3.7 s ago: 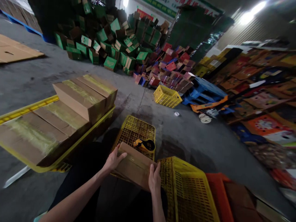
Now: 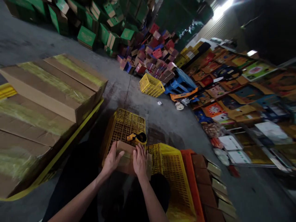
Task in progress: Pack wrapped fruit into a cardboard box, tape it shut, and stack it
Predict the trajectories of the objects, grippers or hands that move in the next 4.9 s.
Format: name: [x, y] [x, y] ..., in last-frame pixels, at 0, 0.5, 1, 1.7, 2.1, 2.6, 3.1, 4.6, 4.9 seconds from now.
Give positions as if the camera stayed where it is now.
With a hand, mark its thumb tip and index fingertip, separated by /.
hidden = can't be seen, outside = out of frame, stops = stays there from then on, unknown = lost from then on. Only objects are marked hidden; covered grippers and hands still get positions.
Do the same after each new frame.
small brown cardboard box: [129, 158] [132, 161] [133, 162] [133, 164] [130, 166] [128, 170] stops
yellow tape dispenser: [137, 138] [138, 138] [138, 135] [138, 154] [137, 154] [137, 154] [137, 154] hidden [135, 155]
left hand: [122, 151]/[116, 142] [122, 151]/[116, 142] [122, 151]/[116, 141] [122, 151]/[116, 141] [115, 145]/[114, 139] [123, 152]/[123, 152] [124, 152]/[125, 151] [124, 149]/[124, 149] [120, 149]/[118, 149]
right hand: [135, 151]/[136, 145] [140, 143]/[140, 139] [139, 137]/[142, 135] [140, 157]/[136, 157] [137, 157]/[136, 158] stops

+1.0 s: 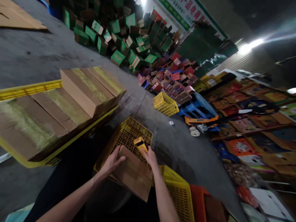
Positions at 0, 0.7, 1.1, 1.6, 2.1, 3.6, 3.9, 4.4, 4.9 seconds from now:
small brown cardboard box: [132, 173] [131, 175] [128, 175] [126, 178] stops
yellow tape dispenser: [142, 147] [139, 165] [138, 165] [138, 164] [138, 164] hidden [136, 165] [135, 167] [133, 164]
left hand: [124, 156]/[120, 146] [124, 156]/[120, 146] [119, 147]/[119, 142] [126, 154]/[125, 155] [126, 154]/[127, 154] [127, 152]/[126, 153] [123, 151]/[121, 152] [110, 145]/[108, 145] [108, 145]/[106, 146]
right hand: [143, 149]/[146, 148] [140, 165]/[136, 166] [138, 165]/[136, 168] stops

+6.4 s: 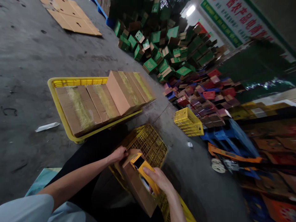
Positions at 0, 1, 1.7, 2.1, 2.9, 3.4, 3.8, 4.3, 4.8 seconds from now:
small brown cardboard box: [138, 184] [141, 187] [142, 186] [146, 187] [149, 191] [151, 192] [150, 193] [149, 191] [148, 191]
yellow tape dispenser: [145, 173] [146, 174] [151, 182] [158, 194] [156, 195] [158, 197] [161, 205] [162, 208] [163, 211]
left hand: [128, 154]/[128, 148] [131, 167]/[138, 154] [134, 177]/[143, 162] [134, 180]/[143, 164] [137, 202]/[149, 173] [138, 199]/[149, 174] [137, 201]/[149, 174] [140, 204]/[152, 179] [139, 198]/[152, 182]
right hand: [144, 167]/[146, 179] [145, 167]/[146, 179] [150, 177]/[151, 189] [156, 187]/[157, 198] [154, 189]/[155, 200] [156, 189]/[158, 202] [160, 196]/[161, 209] [161, 200]/[161, 216] [161, 201]/[162, 215]

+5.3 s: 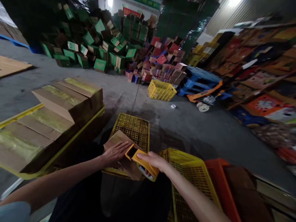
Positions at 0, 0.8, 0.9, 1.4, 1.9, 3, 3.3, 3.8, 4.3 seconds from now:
small brown cardboard box: [124, 156] [126, 155] [125, 155] [123, 166] [124, 166] [117, 158] [117, 158] [117, 157] [118, 159]
yellow tape dispenser: [142, 162] [147, 170] [147, 170] [148, 180] [156, 187] [150, 182] [151, 183] [151, 184] [161, 192]
left hand: [124, 164]/[131, 147] [127, 168]/[134, 148] [127, 169]/[133, 149] [128, 190]/[133, 161] [129, 187]/[135, 162] [122, 180]/[129, 156] [121, 180]/[131, 161] [130, 194]/[139, 166] [129, 189]/[140, 168]
right hand: [138, 154]/[141, 163] [143, 162]/[147, 175] [143, 163]/[147, 175] [144, 175]/[150, 186] [151, 182]/[157, 193] [147, 178]/[153, 190] [147, 177]/[152, 190] [147, 177]/[152, 189] [158, 186]/[162, 199]

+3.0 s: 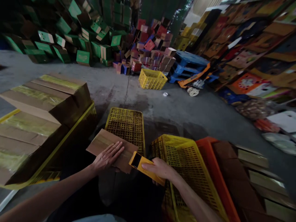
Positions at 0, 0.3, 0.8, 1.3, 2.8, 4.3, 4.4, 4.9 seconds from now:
small brown cardboard box: [112, 151] [113, 151] [113, 150] [114, 152] [115, 155] [106, 148] [106, 147] [107, 150]
yellow tape dispenser: [147, 168] [148, 169] [148, 169] [157, 175] [135, 158] [132, 155] [133, 155] [137, 161]
left hand: [120, 171]/[125, 147] [119, 170]/[127, 152] [130, 181]/[135, 156] [128, 177]/[136, 157] [98, 137]/[104, 136] [95, 163]/[106, 144] [95, 162]/[107, 142] [106, 182]/[118, 148]
right hand: [144, 165]/[150, 175] [143, 164]/[149, 175] [144, 164]/[150, 173] [155, 170]/[160, 181] [128, 152]/[139, 164] [126, 151]/[135, 160] [129, 151]/[138, 159] [134, 157]/[146, 160]

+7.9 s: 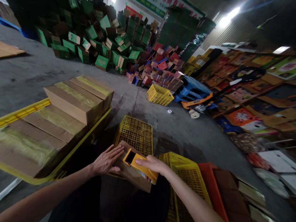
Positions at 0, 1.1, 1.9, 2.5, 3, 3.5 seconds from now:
yellow tape dispenser: [141, 166] [146, 170] [153, 174] [160, 180] [159, 180] [165, 187]
left hand: [119, 170]/[125, 151] [125, 183]/[130, 156] [129, 183]/[133, 156] [135, 184]/[140, 161] [141, 193]/[145, 167] [138, 193]/[145, 168]
right hand: [136, 160]/[141, 170] [142, 165]/[146, 175] [149, 169]/[154, 178] [154, 175]/[161, 184] [154, 175]/[160, 187] [161, 181]/[166, 193]

